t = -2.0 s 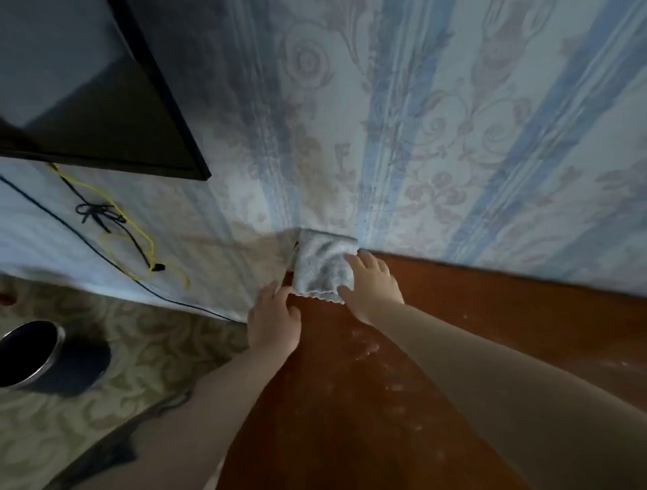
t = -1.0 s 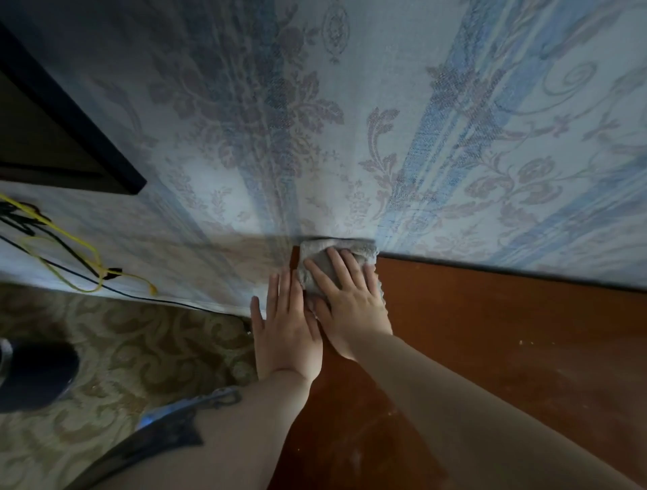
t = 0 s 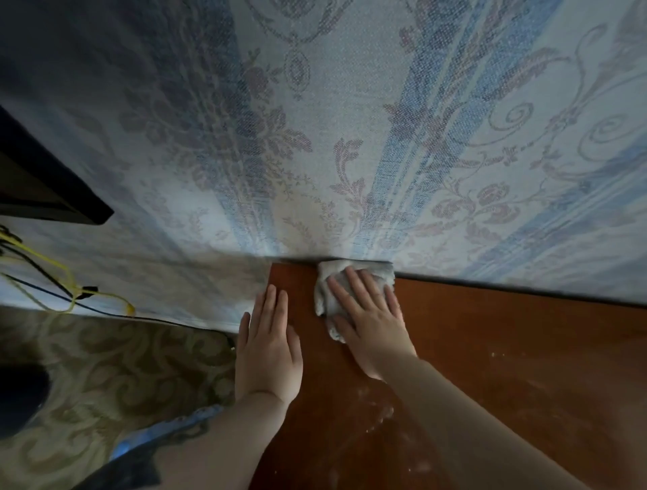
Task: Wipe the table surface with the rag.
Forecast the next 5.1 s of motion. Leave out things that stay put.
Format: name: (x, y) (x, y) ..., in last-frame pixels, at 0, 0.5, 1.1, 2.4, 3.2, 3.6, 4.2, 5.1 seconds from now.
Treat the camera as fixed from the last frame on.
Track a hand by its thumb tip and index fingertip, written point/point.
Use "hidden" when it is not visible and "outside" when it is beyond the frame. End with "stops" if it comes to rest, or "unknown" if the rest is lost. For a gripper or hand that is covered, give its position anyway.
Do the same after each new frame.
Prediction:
gray cleaning rag: (354, 297) (352, 292) (296, 295) (296, 367) (292, 406) (315, 337) (409, 370) (341, 402)
left hand: (289, 324)/(281, 291) (283, 324)/(279, 292) (265, 322)/(265, 300) (265, 356)/(270, 311) (259, 359)/(272, 319) (274, 364)/(272, 323) (284, 361)/(290, 320) (312, 364)/(322, 323)
right hand: (338, 313)/(332, 273) (338, 310)/(340, 266) (277, 322)/(270, 283) (287, 400)/(282, 349) (276, 401)/(270, 374) (313, 363)/(301, 330) (401, 359)/(413, 339) (329, 412)/(339, 394)

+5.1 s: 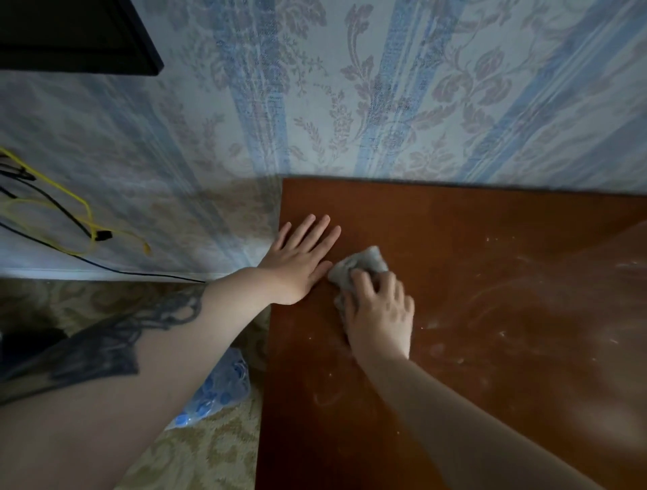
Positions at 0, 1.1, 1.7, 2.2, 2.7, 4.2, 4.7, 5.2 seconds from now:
gray cleaning rag: (359, 285) (323, 318) (303, 372) (334, 373) (342, 400) (433, 415) (437, 403) (446, 396)
left hand: (330, 258)/(336, 224) (329, 257)/(336, 224) (319, 273)/(322, 243) (317, 301)/(315, 275) (322, 335)/(309, 290) (349, 399)/(314, 370) stops
right hand: (350, 293)/(357, 279) (318, 338)/(298, 305) (307, 401)/(273, 373) (341, 394)/(306, 368) (341, 422)/(314, 381) (425, 474)/(419, 428) (435, 426)/(430, 390) (457, 424)/(436, 389)

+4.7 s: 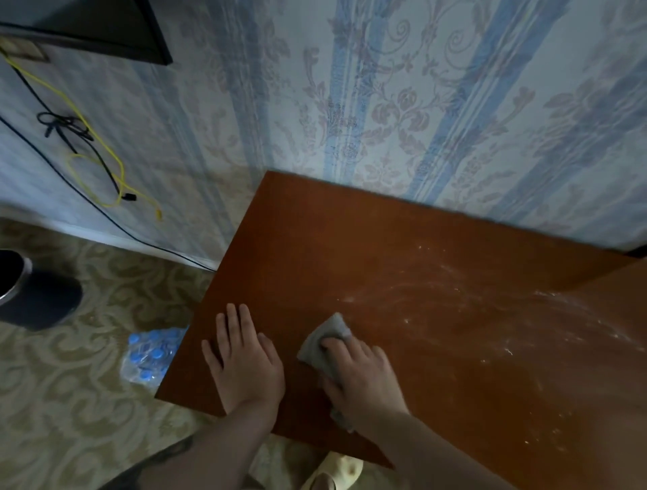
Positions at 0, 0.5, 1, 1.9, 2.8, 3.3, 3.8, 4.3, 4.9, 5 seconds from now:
gray cleaning rag: (331, 359) (339, 354) (355, 343) (343, 316) (334, 324) (359, 298) (334, 317) (331, 325) (341, 354) (355, 339)
right hand: (324, 377)/(327, 346) (341, 378)/(333, 347) (342, 366)/(340, 329) (341, 344)/(328, 307) (336, 354)/(318, 318) (340, 314)/(343, 281) (310, 344)/(304, 303) (314, 351)/(310, 317) (334, 394)/(321, 350) (348, 376)/(335, 335)

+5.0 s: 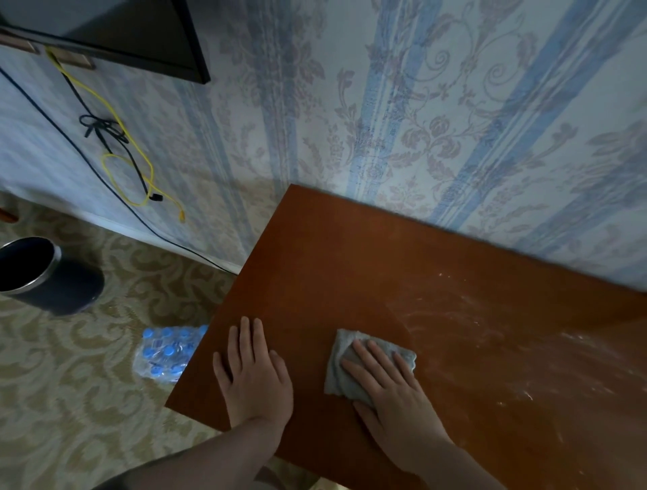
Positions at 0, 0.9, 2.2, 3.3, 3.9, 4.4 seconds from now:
gray cleaning rag: (367, 366) (354, 403) (406, 372) (444, 449) (566, 484) (516, 426)
left hand: (270, 351)/(255, 323) (270, 351)/(256, 323) (269, 352)/(254, 326) (385, 405)/(386, 372) (396, 395)/(376, 357) (395, 390)/(378, 355)
right hand: (357, 404)/(346, 359) (346, 448)/(333, 397) (385, 393)/(392, 355) (415, 474)/(418, 433) (527, 482)/(544, 446) (482, 430)/(498, 397)

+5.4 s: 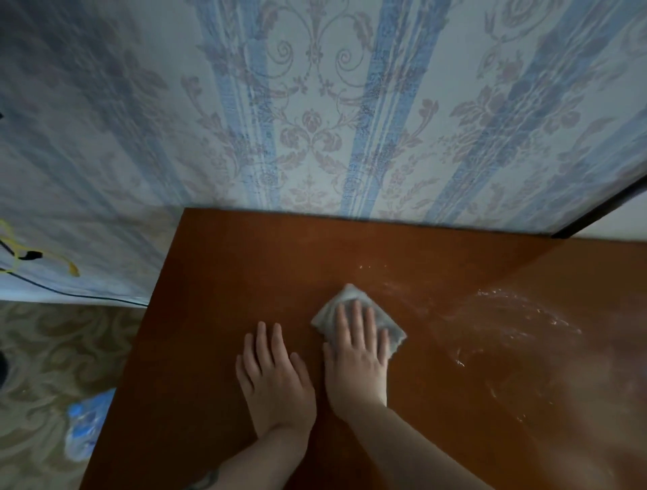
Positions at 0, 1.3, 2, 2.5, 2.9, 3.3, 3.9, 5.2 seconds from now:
gray cleaning rag: (358, 324) (321, 303) (349, 239) (348, 282) (362, 348) (366, 354) (439, 422) (560, 460)
left hand: (290, 359)/(275, 334) (283, 316)/(268, 289) (270, 295)/(253, 279) (272, 296)/(254, 276) (269, 315)/(261, 286) (267, 335)/(262, 307) (392, 398)/(382, 357) (450, 409)/(417, 376)
right hand: (332, 335)/(348, 300) (305, 328)/(294, 293) (327, 249)/(333, 220) (328, 304)/(330, 272) (337, 382)/(339, 339) (343, 382)/(349, 341) (408, 455)/(421, 401) outside/(543, 442)

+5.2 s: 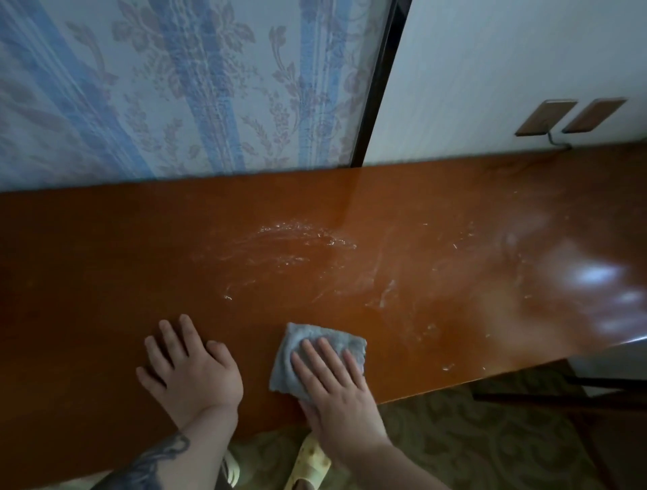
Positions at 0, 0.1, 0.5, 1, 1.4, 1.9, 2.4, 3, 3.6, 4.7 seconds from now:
gray cleaning rag: (316, 362) (362, 335) (327, 346) (276, 319) (255, 295) (275, 273) (235, 276) (188, 249) (264, 234) (278, 306)
left hand: (206, 342)/(179, 320) (207, 343)/(180, 320) (207, 343)/(181, 321) (207, 343)/(181, 321) (198, 350)/(186, 326) (170, 303)/(154, 285) (167, 294)/(157, 288) (168, 294)/(152, 289) (170, 293)/(154, 287) (278, 313)/(278, 286)
right hand: (305, 396)/(301, 350) (345, 363)/(352, 321) (318, 376)/(312, 332) (266, 347)/(257, 310) (243, 324)/(237, 287) (254, 296)/(262, 263) (214, 306)/(213, 271) (181, 269)/(163, 238) (241, 248)/(255, 221) (269, 342)/(256, 300)

